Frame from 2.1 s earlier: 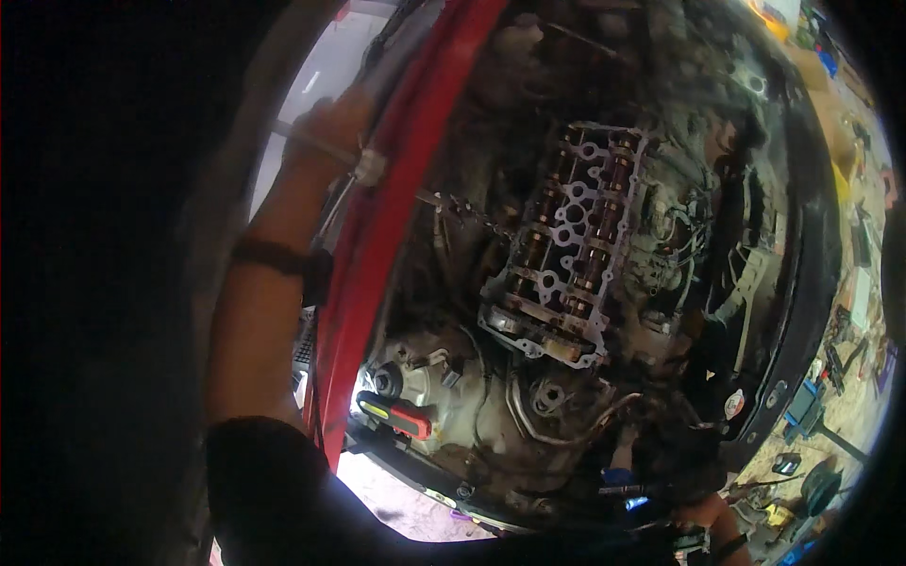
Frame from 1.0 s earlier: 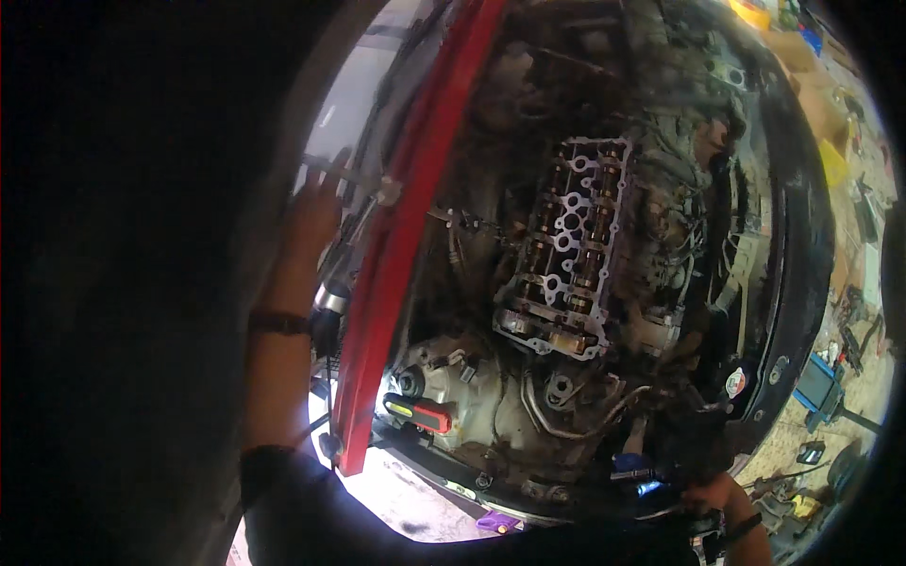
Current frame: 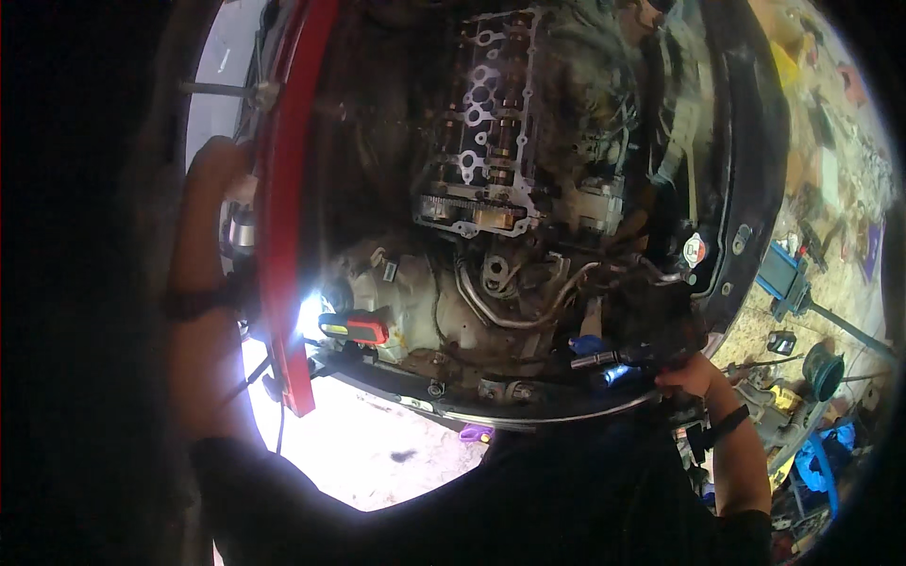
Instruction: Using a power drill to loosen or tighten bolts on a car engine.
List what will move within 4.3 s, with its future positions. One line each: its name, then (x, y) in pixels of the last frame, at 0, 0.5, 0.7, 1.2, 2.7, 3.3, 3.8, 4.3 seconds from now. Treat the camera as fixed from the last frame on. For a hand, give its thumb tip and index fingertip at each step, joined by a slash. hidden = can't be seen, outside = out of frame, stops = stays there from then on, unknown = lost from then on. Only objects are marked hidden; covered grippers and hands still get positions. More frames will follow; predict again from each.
small white rag: (245, 188) (238, 162) (236, 153) (267, 188) (282, 163) (285, 67) (256, 98) (249, 217)
left hand: (250, 145)/(237, 155) (210, 136)/(203, 102) (231, 121)/(234, 91) (276, 153)/(256, 149) (278, 130)/(280, 144) (298, 31)/(281, 38) (258, 39)/(244, 52) (239, 148)/(234, 183)
right hand: (658, 382)/(658, 368) (656, 384)/(653, 364) (657, 388)/(655, 375) (653, 383)/(652, 367) (651, 385)/(644, 355) (660, 388)/(656, 371) stops

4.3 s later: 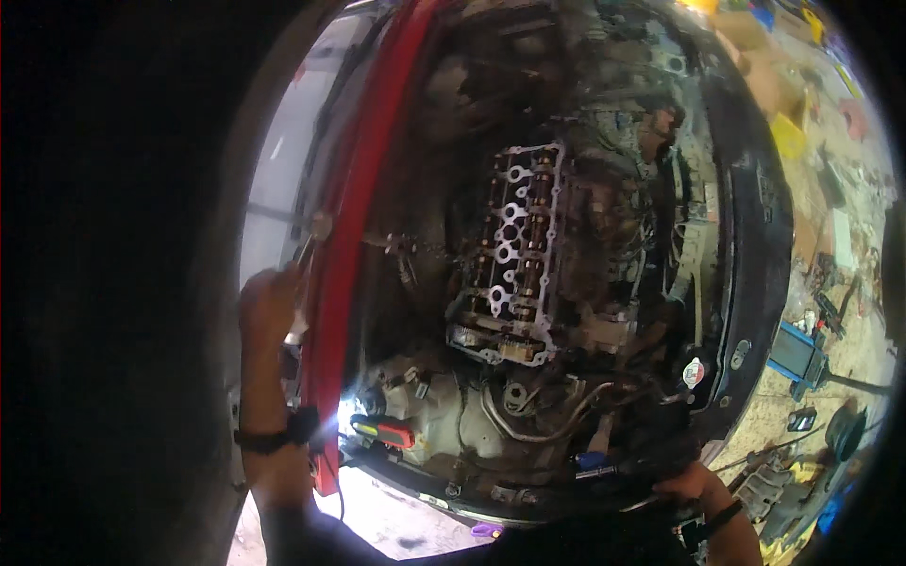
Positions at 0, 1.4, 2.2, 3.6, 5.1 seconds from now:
small white rag: (297, 327) (316, 303) (336, 204) (262, 236) (323, 311)
left hand: (292, 265)/(284, 291) (313, 251)/(305, 261) (320, 144)/(334, 165) (263, 234)/(249, 209) (311, 265)/(299, 270)
right hand: (655, 489)/(656, 481) (654, 489)/(653, 477) (657, 487)/(655, 467) (645, 483)/(640, 464) (652, 489)/(647, 467)

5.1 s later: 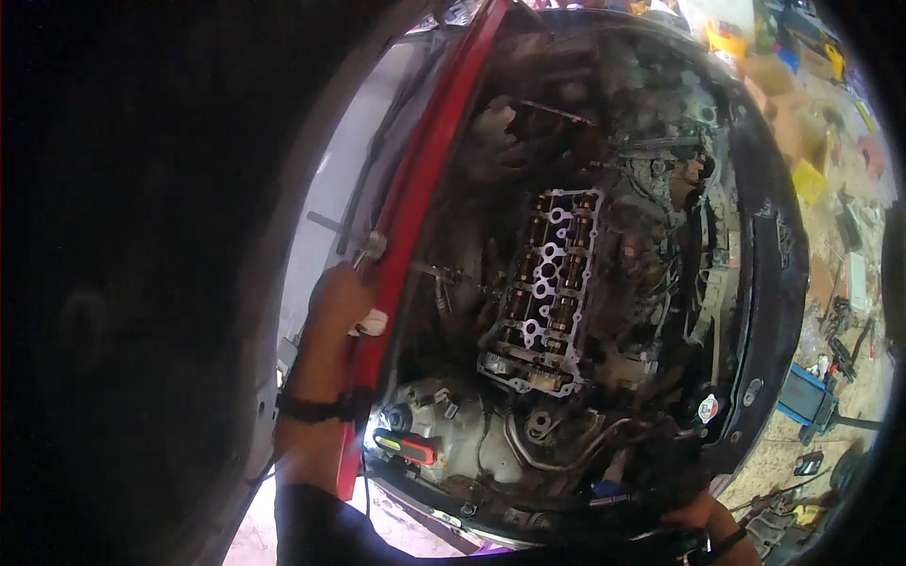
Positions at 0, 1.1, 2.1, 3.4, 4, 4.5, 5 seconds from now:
black and red cordless impact drill: (668, 483) (679, 479) (669, 480) (672, 478) (669, 479) (677, 477) (682, 469)
metal crank handle of engine support bar: (371, 249) (395, 234) (369, 247) stops
small white rag: (371, 323) (356, 300) (316, 304) (355, 395) (348, 297) (427, 494) hidden
left hand: (364, 279)/(351, 281) (384, 255)/(392, 246) (325, 273)/(317, 248) (365, 356)/(366, 352) (347, 267)/(340, 235) (425, 462)/(424, 449) (353, 411)/(330, 398)
right hand: (661, 520)/(657, 500) (668, 518)/(667, 491) (662, 518)/(660, 493) (664, 519)/(663, 496) (663, 516)/(661, 493) (672, 509)/(670, 489) (676, 506)/(675, 487)

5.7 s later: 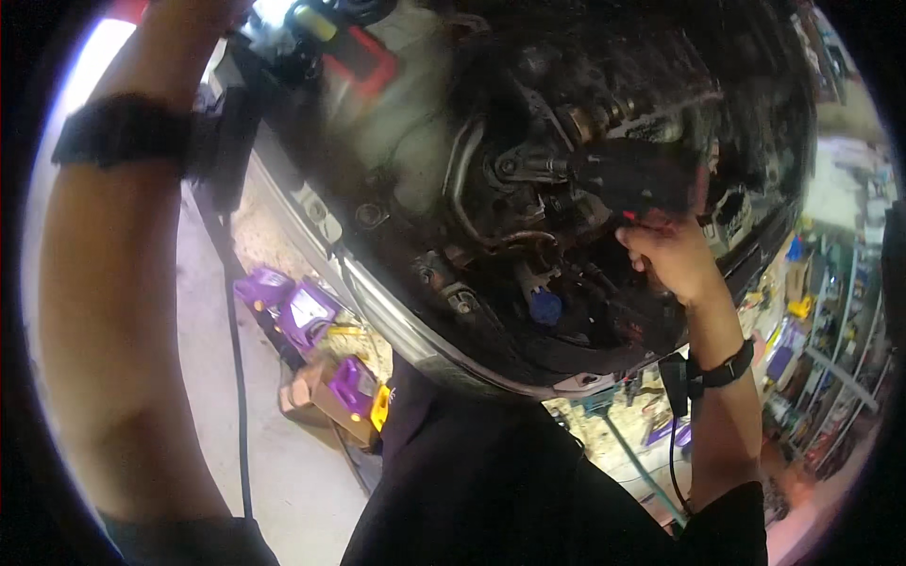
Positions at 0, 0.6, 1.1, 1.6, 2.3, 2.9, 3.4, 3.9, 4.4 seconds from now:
black and red cordless impact drill: (634, 175) (578, 157) (580, 153) (585, 154) (623, 135) (583, 134) stops
right hand: (626, 239)/(635, 244) (594, 200)/(601, 172) (600, 198)/(623, 163) (596, 206)/(623, 150) (619, 186)/(621, 173) (606, 176)/(610, 166) (609, 175)/(611, 167) stops

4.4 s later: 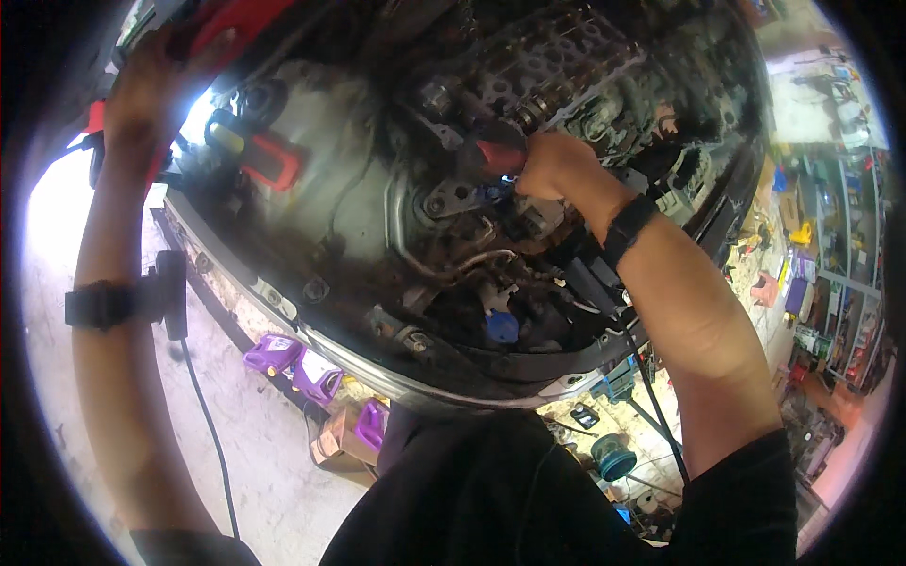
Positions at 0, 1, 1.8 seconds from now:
right hand: (535, 179)/(539, 166) (537, 194)/(546, 185) (542, 188)/(549, 177)

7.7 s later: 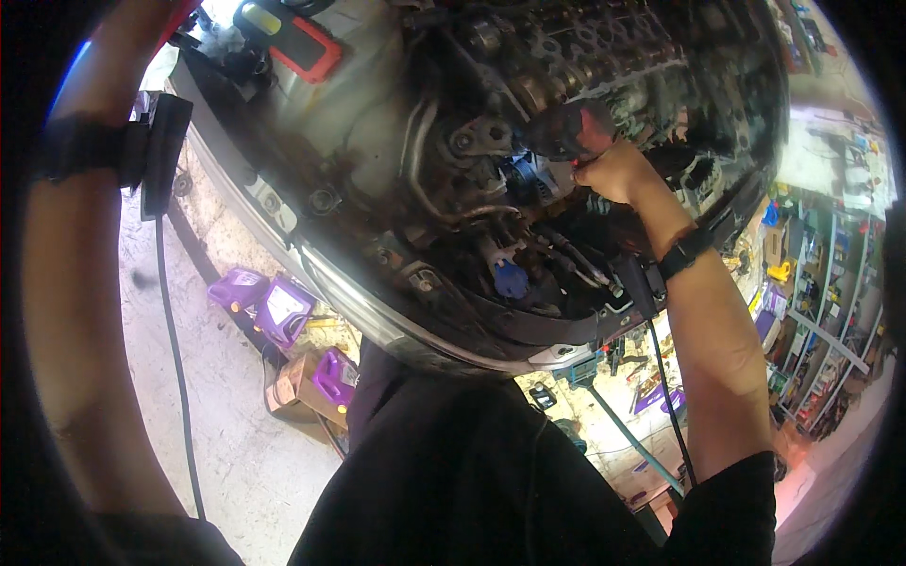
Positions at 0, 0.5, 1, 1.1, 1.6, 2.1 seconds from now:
black and red cordless impact drill: (572, 132) (566, 139) (562, 139) (567, 142) (600, 135) (611, 321)
right hand: (573, 168)/(582, 156) (583, 171)/(600, 150) (586, 169)/(600, 150) (595, 165)/(599, 147) (611, 187)/(621, 155) (587, 354)/(589, 346)

